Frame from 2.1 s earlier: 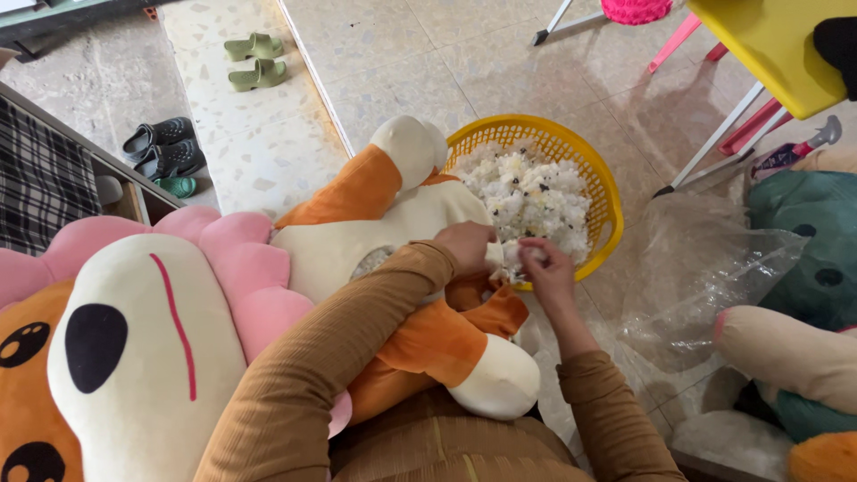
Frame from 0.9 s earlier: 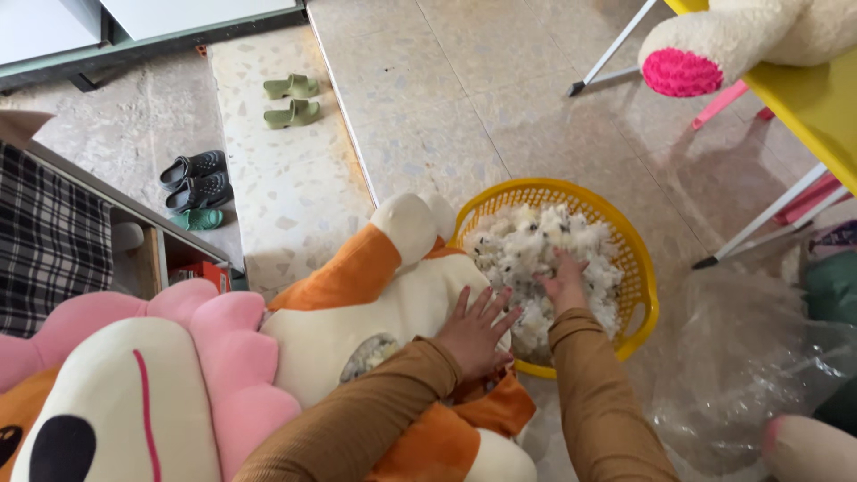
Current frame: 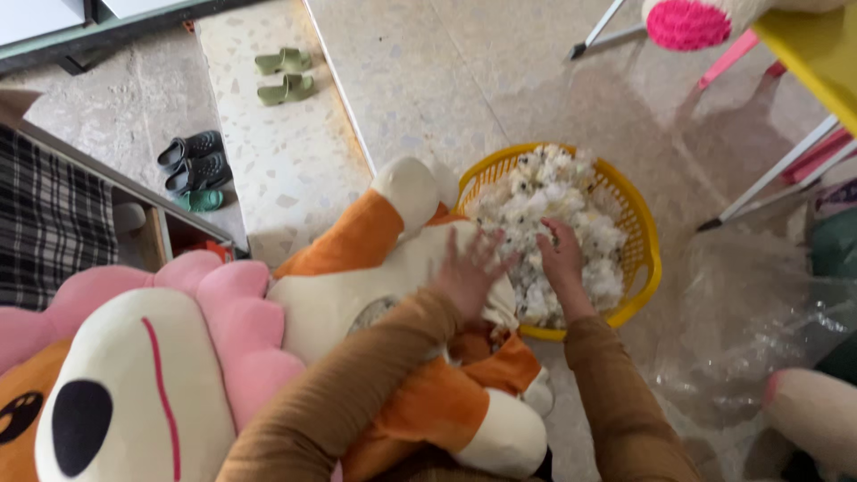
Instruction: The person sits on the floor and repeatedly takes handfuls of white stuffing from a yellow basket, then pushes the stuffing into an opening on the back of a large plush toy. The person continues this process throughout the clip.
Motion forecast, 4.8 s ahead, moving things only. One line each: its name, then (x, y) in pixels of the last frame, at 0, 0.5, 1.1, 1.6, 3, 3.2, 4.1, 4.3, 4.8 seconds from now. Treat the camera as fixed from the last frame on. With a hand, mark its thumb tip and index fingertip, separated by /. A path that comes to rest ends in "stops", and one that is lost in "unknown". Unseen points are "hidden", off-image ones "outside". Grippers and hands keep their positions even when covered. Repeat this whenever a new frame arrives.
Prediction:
large orange and white plush lion with pink mane: (268, 359) (254, 354) (260, 346) (251, 362) (236, 371) (234, 373) (239, 365) stops
handful of white stuffing: hidden hidden hidden hidden (517, 313) (522, 305) (531, 279) (543, 262) hidden
left hand: (488, 300)/(518, 251) (471, 291)/(493, 260) (468, 297)/(497, 270) (471, 288)/(497, 258) (476, 344)/(487, 306) (489, 337)/(490, 291) (498, 262)/(500, 262) (520, 232)/(532, 231) (580, 223)/(540, 199)
right hand: (535, 236)/(537, 227) (421, 363)/(411, 338) (419, 360)/(409, 328) (449, 321)/(448, 301) (549, 304)/(548, 293) (561, 296)/(559, 291) (583, 295)/(585, 286) (594, 293)/(596, 283) (550, 278)/(570, 242)

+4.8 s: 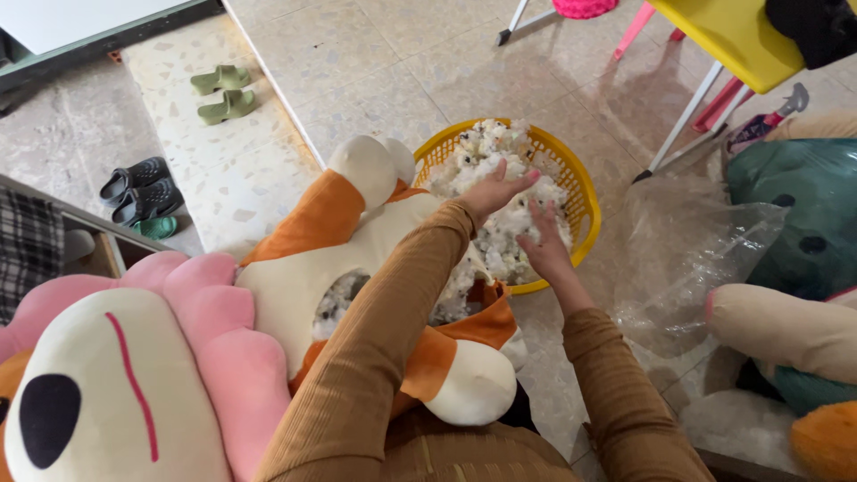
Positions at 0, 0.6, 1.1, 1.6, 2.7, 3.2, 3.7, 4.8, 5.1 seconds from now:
large orange and white plush lion with pink mane: (228, 348) (235, 350) (222, 360) (225, 358) (224, 360) (216, 362) (229, 357) stops
handful of white stuffing: hidden (464, 275) (452, 290) (536, 244) hidden hidden hidden hidden hidden
handful of white stuffing: hidden hidden hidden hidden (427, 301) (453, 289) (499, 271) hidden hidden
handful of white stuffing: hidden hidden hidden hidden hidden hidden hidden (435, 300) (450, 281)
left hand: (535, 176)/(499, 164) (455, 293)/(446, 262) (433, 310)/(439, 266) (425, 290)/(443, 262) (423, 272)/(433, 232) (439, 323)/(449, 260) (432, 299)/(442, 272) (431, 283)/(441, 244) (435, 299)/(437, 269)
right hand: (519, 237)/(532, 201) (473, 298)/(473, 266) (456, 291)/(452, 278) (542, 239)/(540, 226) (426, 311)/(424, 284) (455, 312)/(452, 283) (500, 273)/(501, 261) (428, 311)/(430, 263) (453, 281)/(454, 268)

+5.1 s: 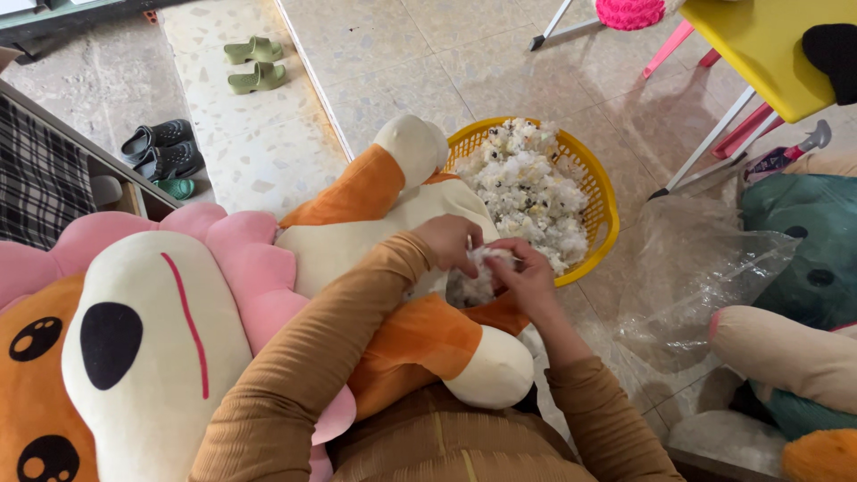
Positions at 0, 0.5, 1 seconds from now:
handful of white stuffing: (487, 261) (572, 236) (579, 223)
left hand: (470, 277)/(472, 249) (473, 249)/(476, 243) (557, 213)/(550, 167)
right hand: (489, 262)/(490, 250) (583, 233)/(589, 225) (577, 234)/(597, 207)

